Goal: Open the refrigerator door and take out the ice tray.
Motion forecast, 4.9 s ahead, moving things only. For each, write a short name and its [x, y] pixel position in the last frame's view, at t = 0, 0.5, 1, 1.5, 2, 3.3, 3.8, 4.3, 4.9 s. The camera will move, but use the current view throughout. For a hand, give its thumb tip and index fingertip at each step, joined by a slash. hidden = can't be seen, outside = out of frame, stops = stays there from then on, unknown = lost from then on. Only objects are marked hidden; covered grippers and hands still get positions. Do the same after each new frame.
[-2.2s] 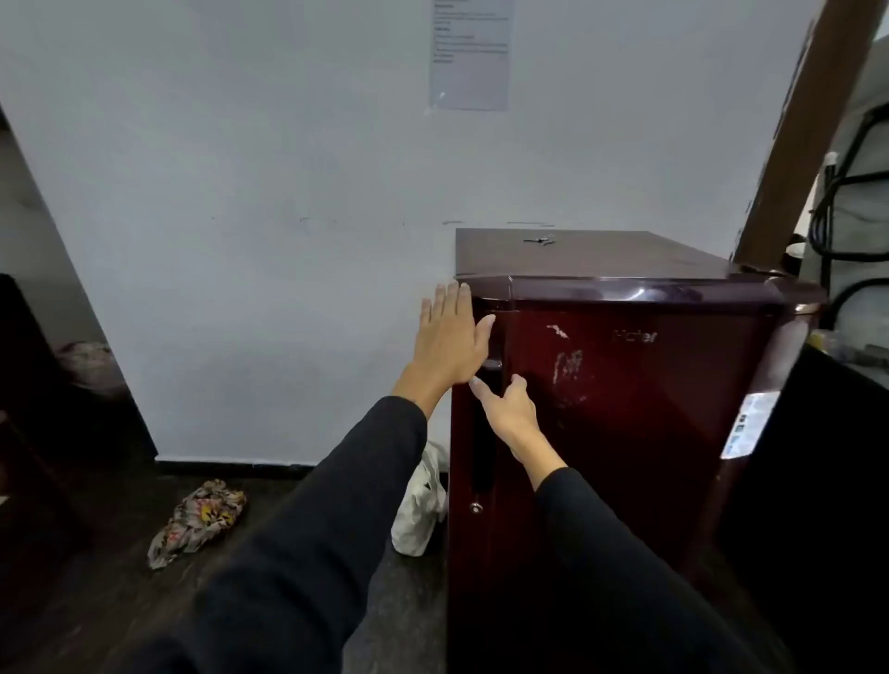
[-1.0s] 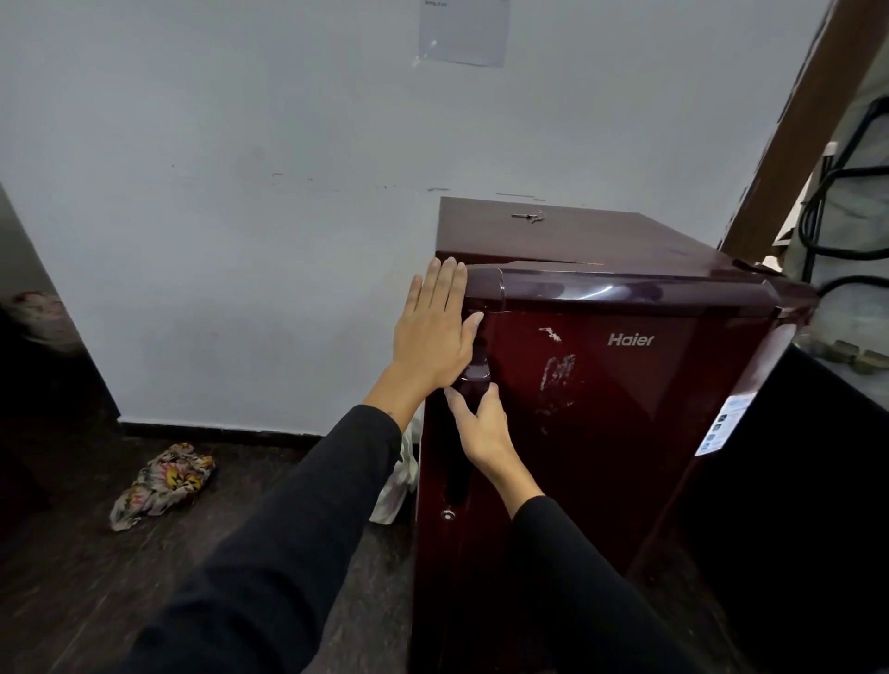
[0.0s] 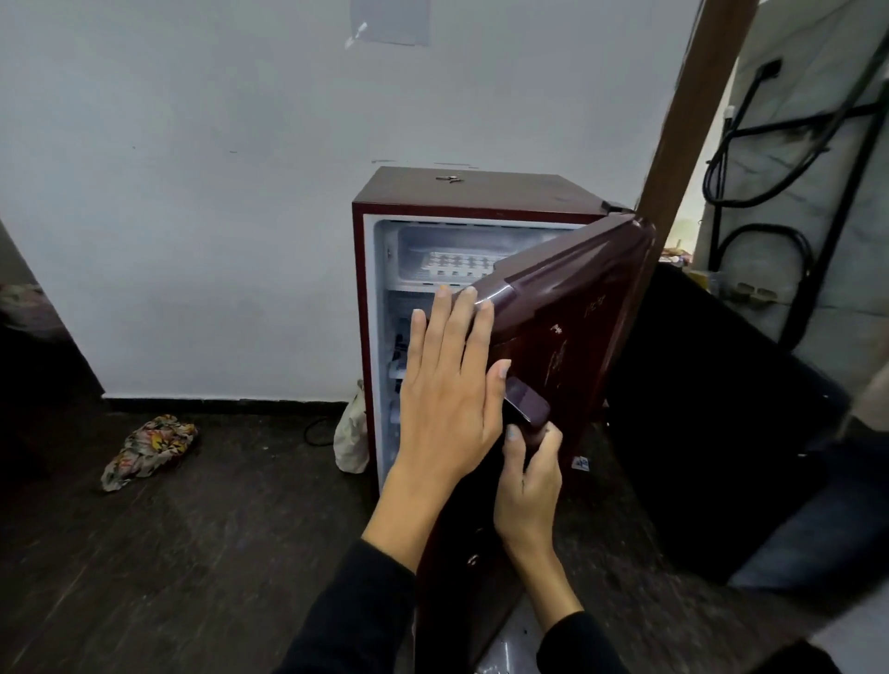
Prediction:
maroon refrigerator door: [549, 417] [589, 459] [663, 472] [702, 461] stops
left hand: [495, 354]/[481, 300] [561, 423]/[553, 364] [573, 429]/[566, 387] [662, 448]/[665, 404] [733, 471]/[731, 417] [643, 400]/[628, 365] [480, 297]/[459, 283] [438, 267]/[429, 257] [431, 259]/[420, 253]
right hand: [514, 425]/[514, 427] [729, 491]/[691, 462] [884, 514]/outside [665, 474]/[702, 452] [751, 482]/[797, 455] [741, 400]/[774, 382] [545, 298]/[567, 286] [501, 251]/[514, 253] [512, 262]/[517, 268]

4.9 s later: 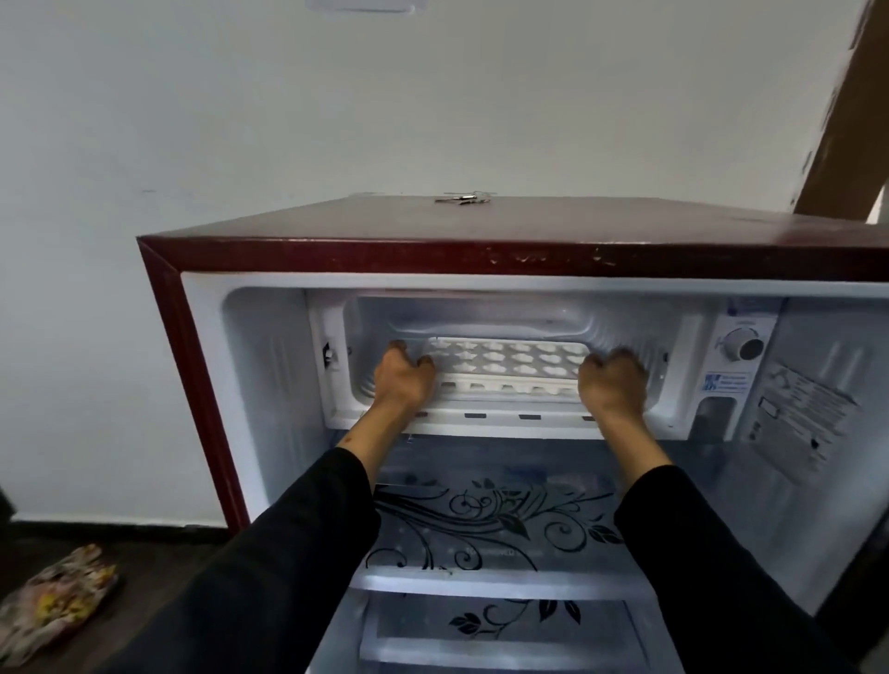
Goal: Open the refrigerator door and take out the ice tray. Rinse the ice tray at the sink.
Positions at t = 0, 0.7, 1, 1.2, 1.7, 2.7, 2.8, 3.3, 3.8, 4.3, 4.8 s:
white ice tray: [506, 363] [507, 366] [508, 445] [503, 533] outside hidden hidden hidden hidden hidden hidden
left hand: [425, 355]/[406, 342] [395, 375]/[381, 367] [373, 457]/[345, 441] [325, 544]/[326, 511] outside unknown
right hand: [594, 358]/[602, 367] [637, 377]/[643, 352] [678, 454]/[681, 420] [719, 561]/[732, 511] unknown

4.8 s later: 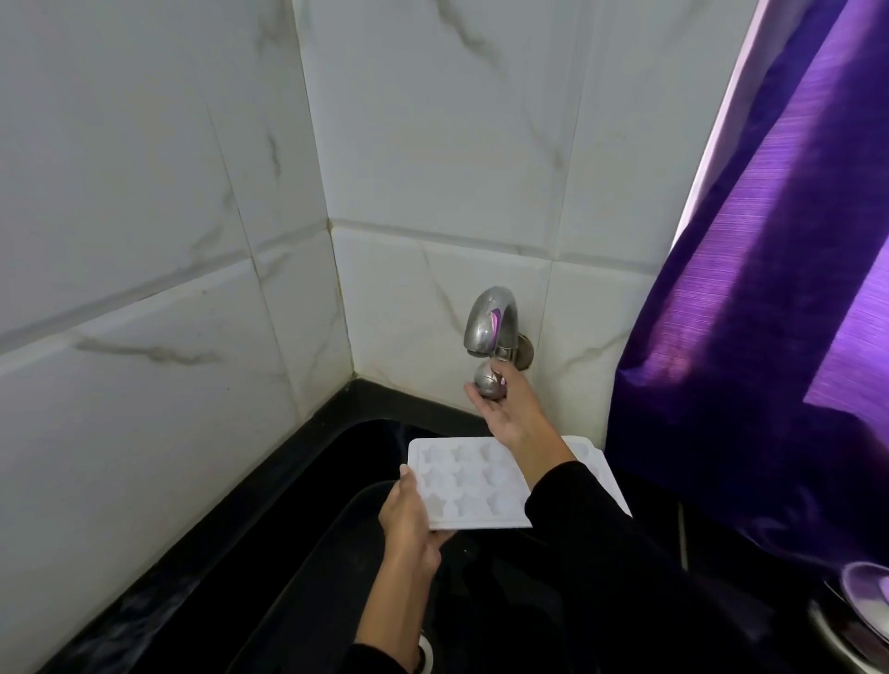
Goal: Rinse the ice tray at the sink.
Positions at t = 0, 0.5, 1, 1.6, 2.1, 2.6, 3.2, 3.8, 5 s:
white ice tray: [511, 482] [509, 479] [492, 511] [470, 521] [473, 532] [478, 540] [477, 556] [504, 543] [471, 579]
left hand: [413, 465]/[428, 471] [407, 467]/[430, 471] [385, 497]/[407, 500] [361, 511]/[381, 510] [364, 522]/[388, 524] [368, 526]/[391, 528] [381, 533]/[420, 555] [413, 537]/[442, 527] [344, 519]/[392, 557]
right hand: [484, 359]/[485, 368] [475, 375]/[493, 387] [454, 500]/[496, 455] [470, 503]/[520, 467] [453, 516]/[513, 481] [430, 533]/[479, 475] [477, 551]/[512, 523] [398, 535]/[406, 496] [506, 554]/[534, 535]

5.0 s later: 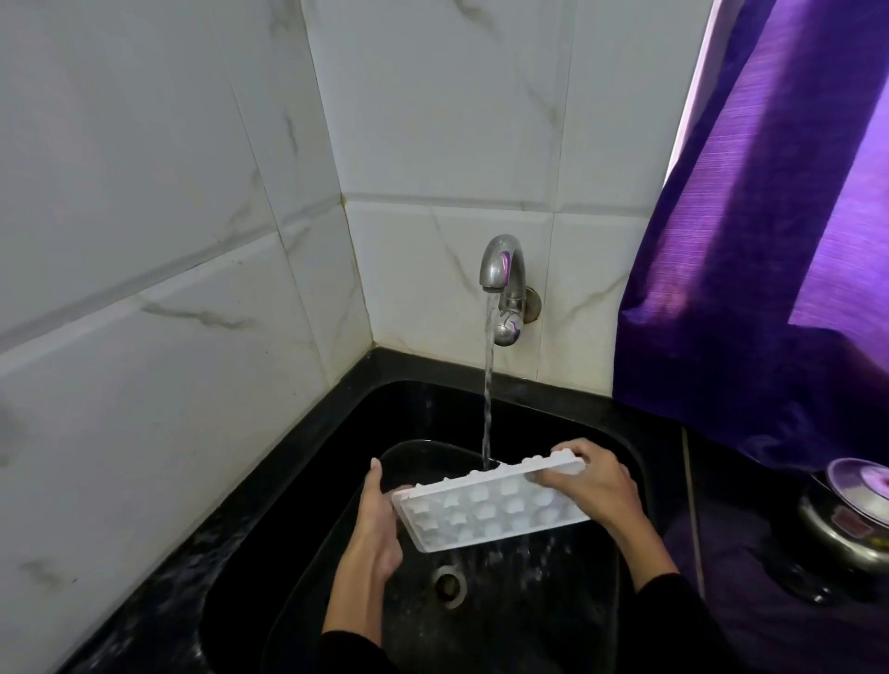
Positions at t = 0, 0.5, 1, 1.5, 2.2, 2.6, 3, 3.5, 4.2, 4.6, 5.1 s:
white ice tray: [497, 500] [530, 490] [554, 472] [559, 470] [480, 474] [445, 483] [417, 480] [434, 453] [482, 446] [479, 454] [474, 491]
left hand: [381, 458]/[425, 491] [434, 479]/[450, 472] [462, 453]/[484, 459] [475, 445]/[485, 450] [388, 461]/[401, 469] [353, 479]/[364, 488] [328, 482]/[339, 490] [349, 452]/[359, 458] [403, 439]/[411, 444] [396, 449]/[404, 452] [374, 483]/[388, 488]
right hand: [528, 474]/[551, 459] [586, 436]/[612, 474] [648, 462]/[647, 454] [653, 458]/[659, 453] [572, 445]/[578, 439] [533, 446]/[538, 438] [503, 436]/[503, 431] [516, 391]/[524, 388] [495, 313]/[503, 333] [505, 313]/[503, 327] [561, 445]/[551, 483]

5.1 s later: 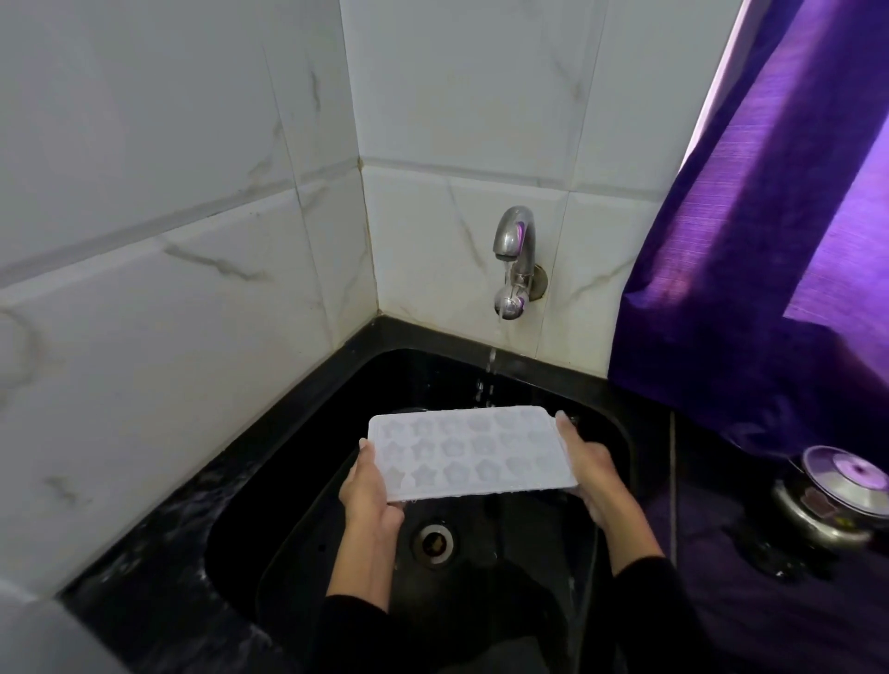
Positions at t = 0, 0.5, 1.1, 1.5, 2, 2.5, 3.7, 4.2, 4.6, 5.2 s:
white ice tray: [469, 452] [479, 474] [478, 486] [481, 478] [479, 479] [477, 480] [484, 478] [482, 479] [487, 478] [491, 480]
left hand: [376, 437]/[387, 444] [375, 456]/[403, 463] [375, 463]/[404, 480] [376, 459]/[405, 474] [373, 459]/[400, 473] [372, 460]/[399, 476] [376, 457]/[402, 472] stops
right hand: [555, 415]/[543, 451] [578, 447]/[553, 472] [585, 449]/[558, 431] [582, 457]/[545, 442] [578, 461]/[543, 454] [574, 456]/[542, 443] [563, 461]/[519, 446] [563, 465]/[520, 451] [545, 459]/[496, 435] [541, 467]/[492, 442]

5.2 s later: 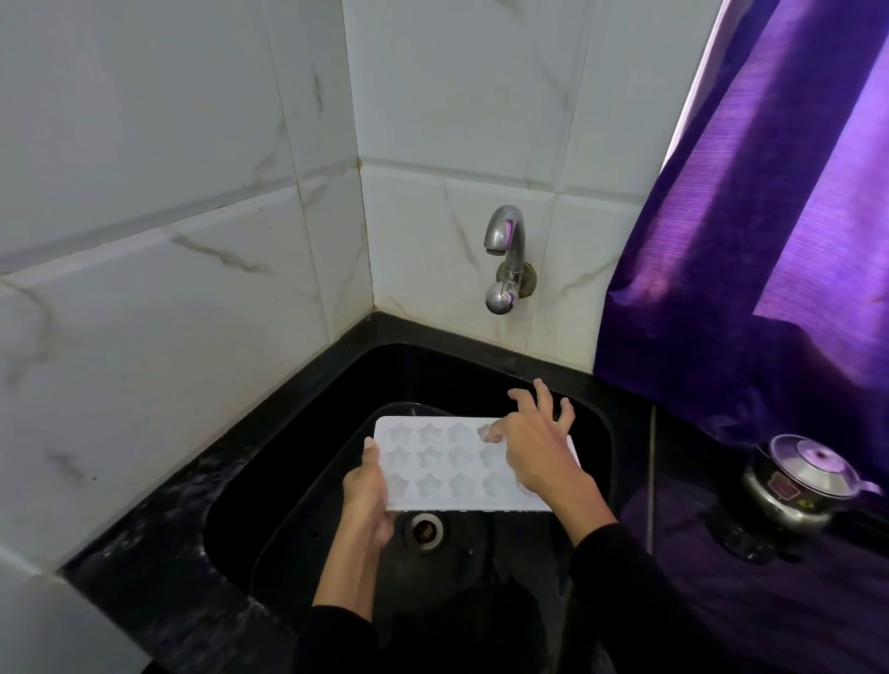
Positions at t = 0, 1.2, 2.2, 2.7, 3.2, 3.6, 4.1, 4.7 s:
white ice tray: [479, 463] [489, 462] [492, 463] [499, 462] [501, 463] [502, 465] [494, 460] [470, 454]
left hand: [375, 440]/[401, 452] [384, 436]/[413, 454] [385, 436]/[417, 454] [389, 435]/[420, 453] [393, 434]/[424, 452] [393, 435]/[425, 454] [388, 431]/[419, 450] [366, 430]/[394, 446]
right hand: [527, 451]/[481, 428] [499, 451]/[463, 435] [476, 439]/[436, 425] [463, 436]/[441, 422] [457, 440]/[417, 416] [449, 440]/[414, 420] [498, 410]/[447, 386] [588, 453]/[542, 423]

